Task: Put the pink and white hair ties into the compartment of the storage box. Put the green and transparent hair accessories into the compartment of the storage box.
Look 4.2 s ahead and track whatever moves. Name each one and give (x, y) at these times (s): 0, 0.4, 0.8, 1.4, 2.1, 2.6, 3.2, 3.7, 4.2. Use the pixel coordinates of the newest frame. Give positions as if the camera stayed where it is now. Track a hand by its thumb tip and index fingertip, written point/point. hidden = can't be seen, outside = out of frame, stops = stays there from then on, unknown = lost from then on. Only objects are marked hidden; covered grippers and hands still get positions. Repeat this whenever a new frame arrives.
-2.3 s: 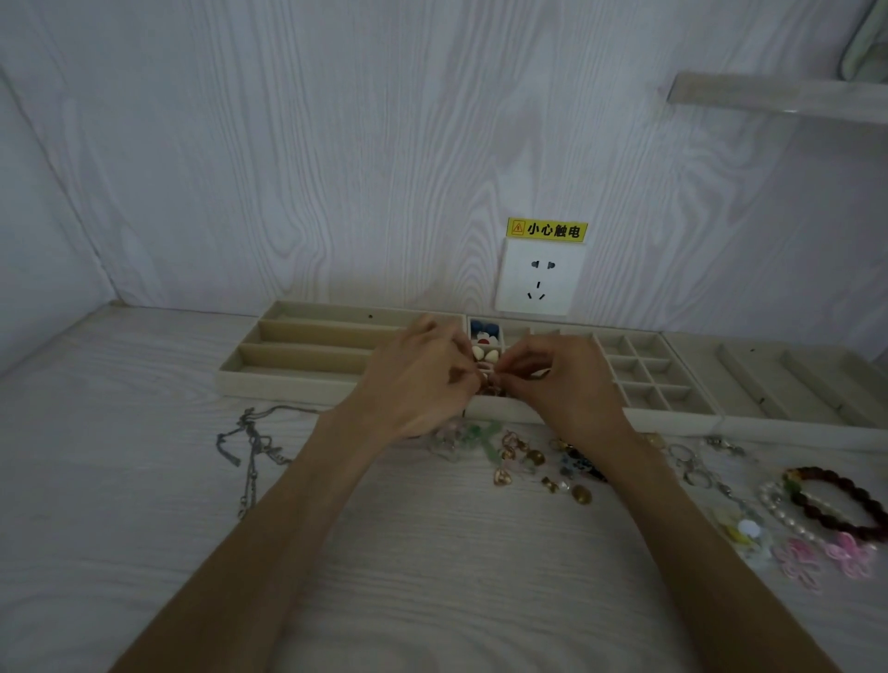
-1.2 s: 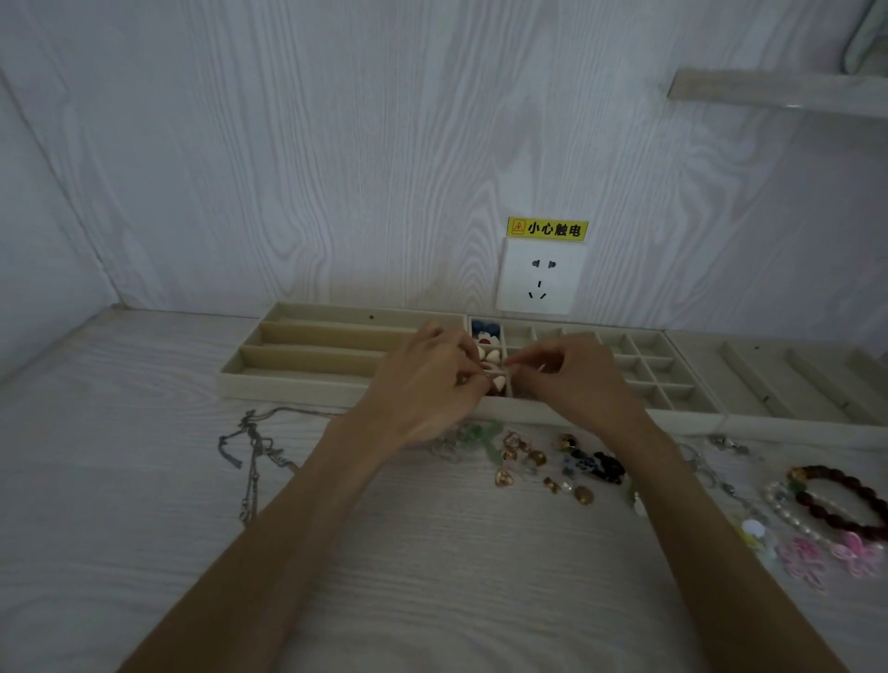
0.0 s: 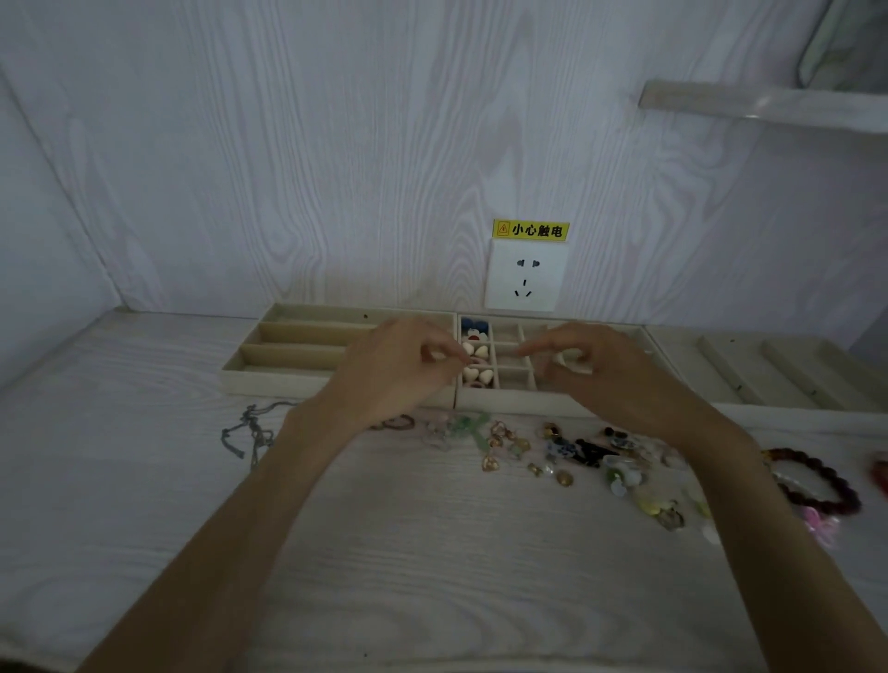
green translucent accessory: (475, 429) (475, 429) (475, 433) (499, 363) (531, 288) (512, 317) (503, 329) (505, 332) (510, 300)
green translucent accessory: (461, 425) (461, 425) (463, 427) (494, 371) (512, 307) (505, 310) (501, 329) (500, 333) (502, 301)
left hand: (464, 356)/(478, 359) (473, 428)/(474, 410) (459, 424)/(477, 419) (511, 386)/(516, 349) (514, 290)/(521, 282) (505, 303)/(511, 290) (495, 329)/(506, 308) (490, 322)/(499, 310) (518, 321)/(506, 307)
right hand: (527, 364)/(502, 353) (491, 418)/(465, 395) (485, 429)/(480, 421) (506, 362)/(506, 349) (556, 284)/(557, 271) (518, 327)/(517, 319) (506, 327)/(509, 323) (519, 316)/(518, 316) (515, 283)/(514, 285)

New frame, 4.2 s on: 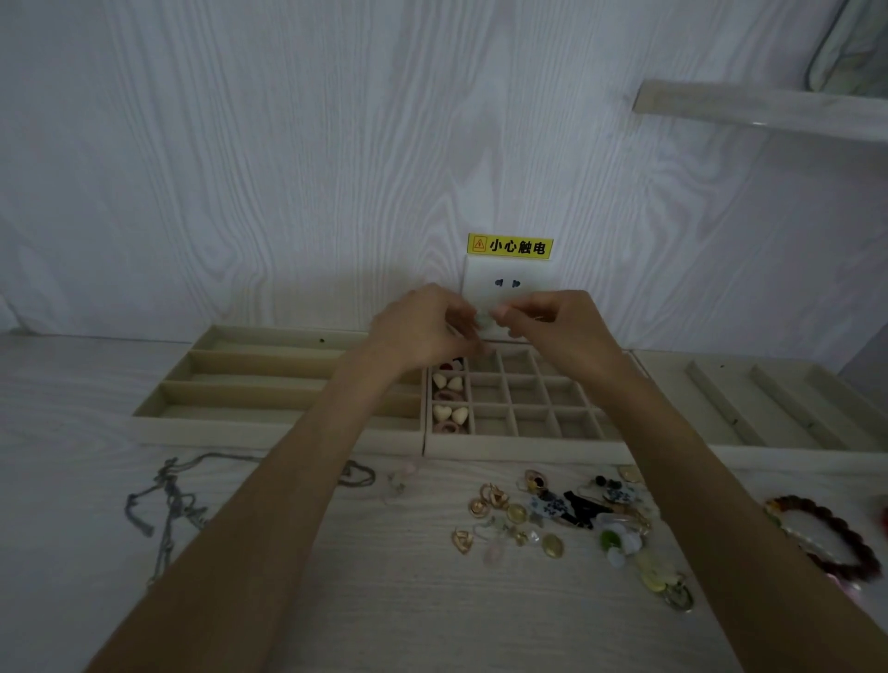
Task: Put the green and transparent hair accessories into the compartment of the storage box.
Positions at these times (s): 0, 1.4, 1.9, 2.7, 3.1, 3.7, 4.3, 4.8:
green translucent accessory: (487, 322) (497, 376) (497, 422) (481, 428) (474, 453) (475, 436) (478, 414) (472, 430)
green translucent accessory: (479, 323) (447, 366) (446, 467) (438, 494) (439, 485) (444, 469) (443, 462) (450, 475)
left hand: (497, 350)/(483, 333) (456, 362)/(453, 345) (451, 491)/(467, 460) (468, 468)/(475, 445) (469, 468)/(482, 450) (456, 442)/(469, 436) (456, 432)/(470, 428) (467, 447)/(476, 447)
right hand: (494, 307)/(493, 309) (509, 329)/(518, 342) (510, 397)/(497, 413) (496, 421)/(466, 399) (489, 463)/(453, 429) (480, 432)/(476, 409) (483, 420)/(506, 407) (475, 430)/(488, 405)

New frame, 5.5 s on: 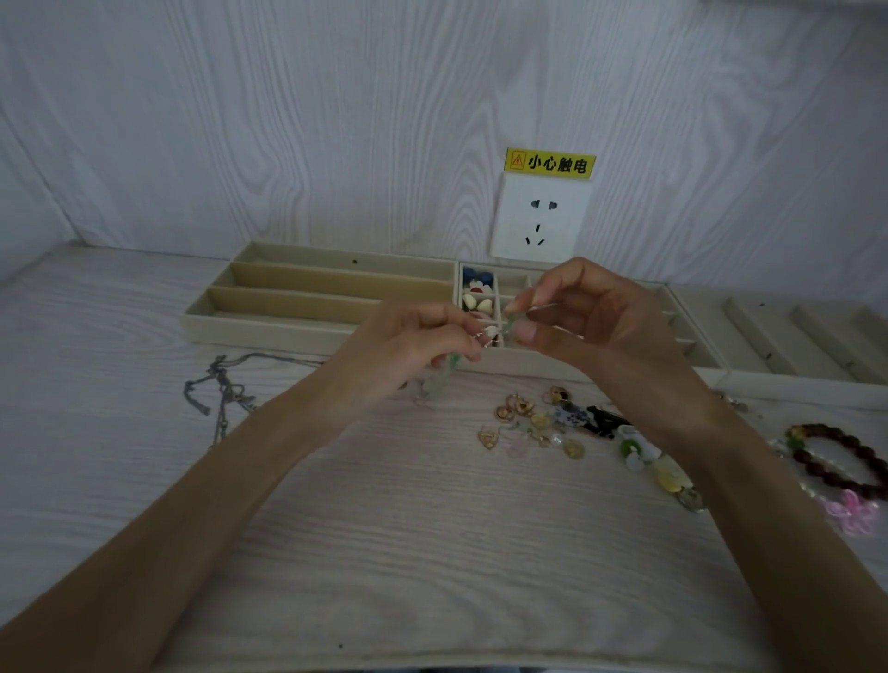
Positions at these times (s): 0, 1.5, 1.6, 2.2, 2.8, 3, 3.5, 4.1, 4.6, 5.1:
green translucent accessory: (511, 329) (511, 331) (516, 334) (530, 344) (539, 332) (540, 338) (510, 375) (524, 305) (539, 275) (541, 305)
green translucent accessory: (452, 361) (470, 360) (466, 365) (475, 344) (479, 335) (481, 332) (440, 354) (435, 405) stops
left hand: (496, 343)/(496, 347) (486, 331)/(504, 370) (476, 340)/(505, 375) (484, 332)/(500, 328) (485, 319)/(500, 317) (483, 318)/(493, 311) (455, 349)/(463, 341) (513, 317)/(537, 270) (535, 275)/(540, 254) (502, 321)/(512, 308)
right hand: (512, 335)/(530, 311) (509, 334)/(529, 329) (509, 337)/(525, 327) (506, 342)/(486, 326) (509, 332)/(499, 322) (502, 339)/(489, 334) (516, 381)/(495, 374) (537, 306)/(525, 303) (561, 293)/(545, 274) (557, 293)/(553, 298)

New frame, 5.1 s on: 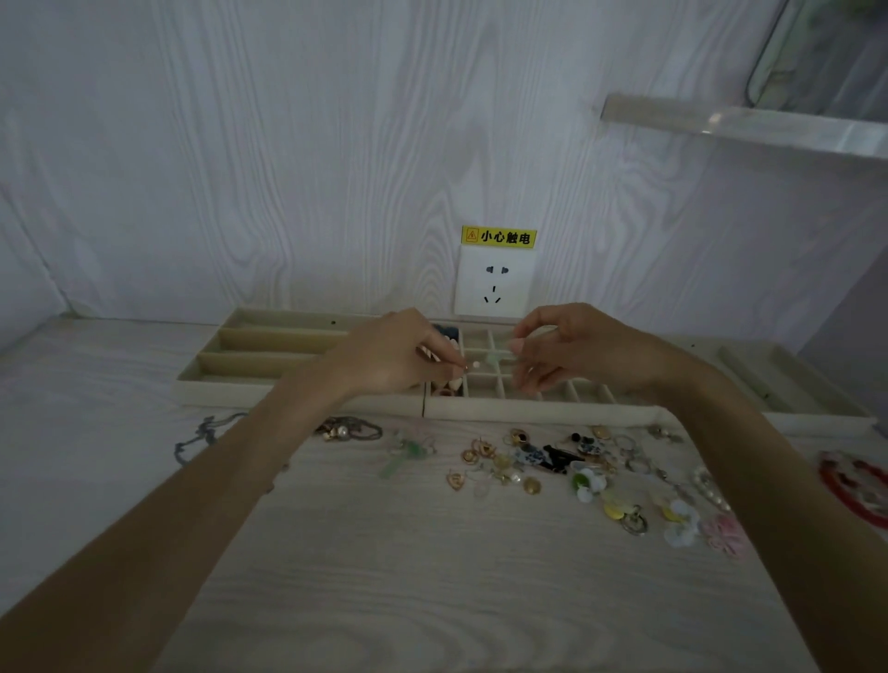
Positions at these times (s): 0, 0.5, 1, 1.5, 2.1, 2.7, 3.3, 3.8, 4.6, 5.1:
green translucent accessory: (495, 359) (497, 321) (489, 314) (482, 332) (471, 338) stops
green translucent accessory: (408, 451) (408, 451) (408, 451) (408, 451) (408, 451) (408, 451) (408, 451) (409, 446) (461, 336) (494, 278)
left hand: (463, 374)/(472, 361) (491, 333)/(497, 325) (484, 312)/(492, 301) (472, 336)/(479, 322) (447, 328)/(476, 330) (455, 332)/(476, 324) (451, 321)/(460, 311) (416, 465)/(399, 450) (483, 345)/(477, 309) (482, 326)/(483, 288)
right hand: (506, 350)/(504, 353) (500, 303)/(495, 308) (495, 320)/(491, 326) (487, 330)/(491, 331) (470, 333)/(482, 337) (513, 339)/(472, 339) (496, 328)/(476, 330) (414, 437)/(397, 430) (465, 340)/(447, 329) (488, 289)/(488, 286)

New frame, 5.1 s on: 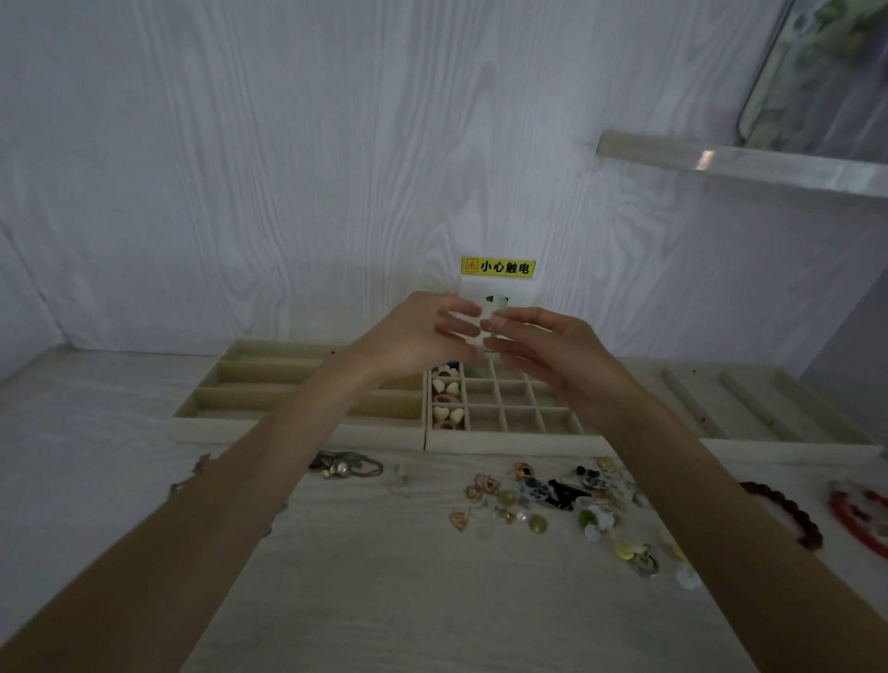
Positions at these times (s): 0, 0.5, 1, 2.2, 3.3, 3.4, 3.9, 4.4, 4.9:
green translucent accessory: (495, 308) (490, 321) (485, 353) (472, 367) (474, 372) (474, 372) (471, 364) stops
left hand: (484, 358)/(484, 318) (489, 331)/(495, 320) (480, 358)/(487, 348) (450, 357)/(484, 344) (460, 363)/(496, 355) (461, 367)/(493, 361) (460, 349)/(489, 339) (457, 349)/(488, 339) (454, 355)/(487, 344)
right hand: (490, 321)/(489, 316) (493, 316)/(491, 313) (501, 355)/(490, 351) (481, 367)/(469, 361) (506, 354)/(461, 355) (504, 356)/(460, 359) (500, 356)/(462, 351) (504, 359)/(490, 367) (502, 362)/(461, 352)

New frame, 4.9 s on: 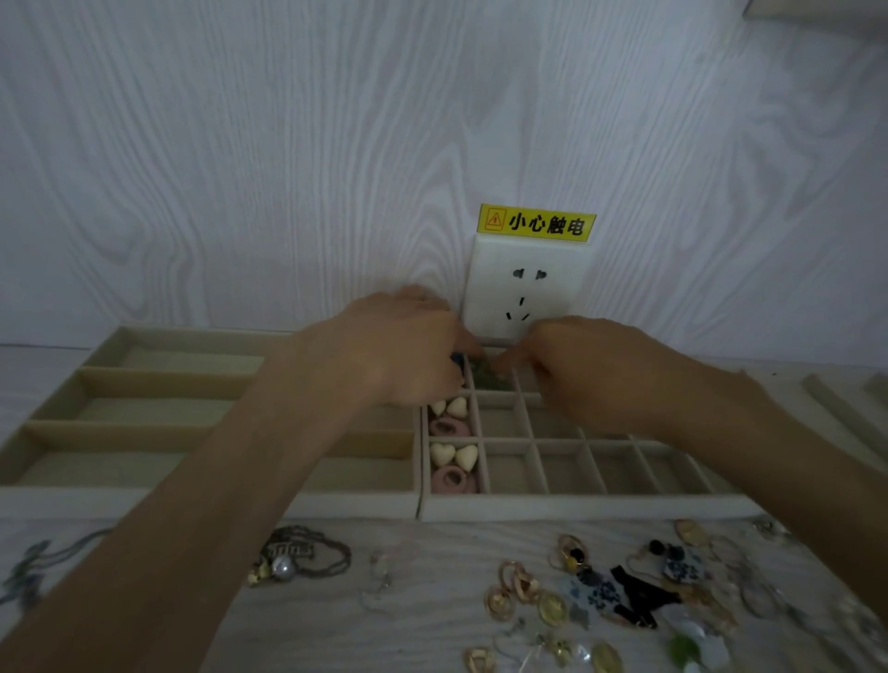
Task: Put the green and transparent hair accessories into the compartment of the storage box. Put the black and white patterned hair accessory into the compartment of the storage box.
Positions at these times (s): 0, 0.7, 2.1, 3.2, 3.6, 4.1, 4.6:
white flower accessory with green bead: outside outside outside (631, 553) (565, 530) (503, 381) (506, 370)
white flower accessory with green bead: (695, 647) (695, 647) (598, 660) (588, 642) stops
left hand: (461, 356)/(507, 338) (456, 471)/(487, 442) (696, 650)/(724, 663) (620, 494)/(663, 593) (574, 520)/(597, 484) (499, 365)/(523, 340) (497, 343)/(501, 310)
right hand: (531, 368)/(469, 349) (693, 581)/(609, 500) (828, 657)/(824, 658) (685, 555)/(688, 550) (604, 568)/(595, 500) (528, 355)/(519, 338) (518, 371)/(507, 344)

